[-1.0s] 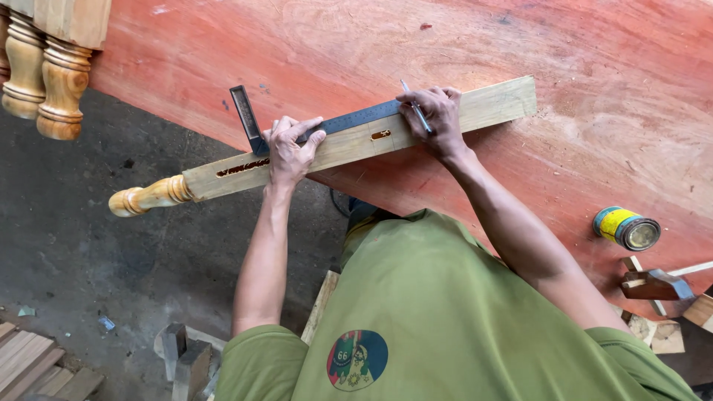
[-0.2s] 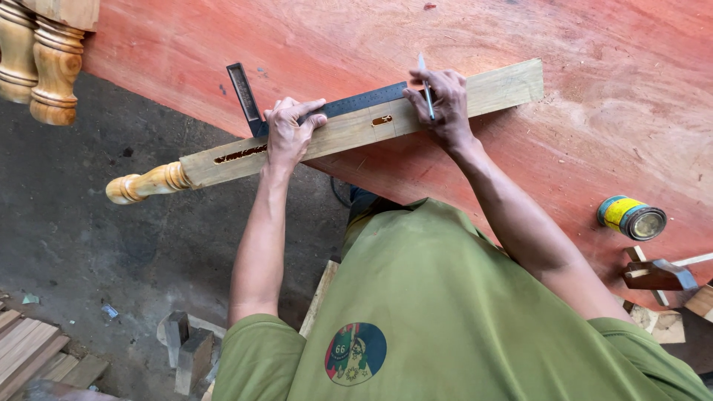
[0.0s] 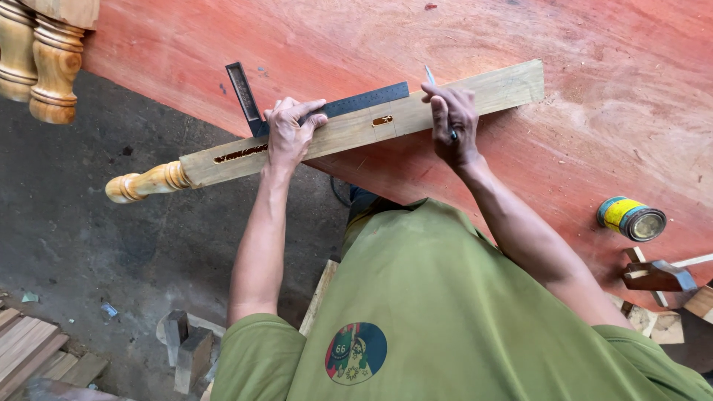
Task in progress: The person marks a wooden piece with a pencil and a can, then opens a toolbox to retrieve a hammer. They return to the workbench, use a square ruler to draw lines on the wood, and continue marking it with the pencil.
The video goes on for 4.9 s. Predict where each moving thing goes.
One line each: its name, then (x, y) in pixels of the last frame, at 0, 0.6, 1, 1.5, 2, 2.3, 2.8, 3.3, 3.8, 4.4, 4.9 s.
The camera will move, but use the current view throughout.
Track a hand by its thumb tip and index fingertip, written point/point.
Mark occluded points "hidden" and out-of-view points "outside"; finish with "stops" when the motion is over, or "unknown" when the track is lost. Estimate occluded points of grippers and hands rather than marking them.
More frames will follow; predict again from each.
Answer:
black metal try square: (312, 115) (312, 114) (312, 114) (312, 114) (368, 119) (400, 110) (410, 122) (410, 124) (408, 122) (408, 120) (525, 101)
thin blue pencil: (440, 100) (428, 125) (427, 125) (426, 125) (437, 185) (428, 176) (473, 180) (449, 139) (430, 122) (457, 119) (495, 142)
left hand: (327, 115)/(325, 102) (326, 115)/(324, 102) (326, 115)/(324, 102) (326, 116)/(324, 103) (415, 142)/(398, 132) (380, 86)/(374, 80) (393, 95)/(387, 84) (393, 97)/(387, 84) (391, 98)/(385, 84) (389, 96)/(383, 84) (495, 171)/(503, 166)
right hand: (435, 100)/(424, 84) (421, 118)/(429, 125) (420, 118)/(428, 126) (420, 118)/(427, 125) (433, 164)/(434, 164) (419, 162)/(409, 174) (490, 158)/(463, 175) (442, 133)/(447, 131) (426, 117)/(426, 114) (459, 117)/(453, 110) (537, 133)/(522, 136)

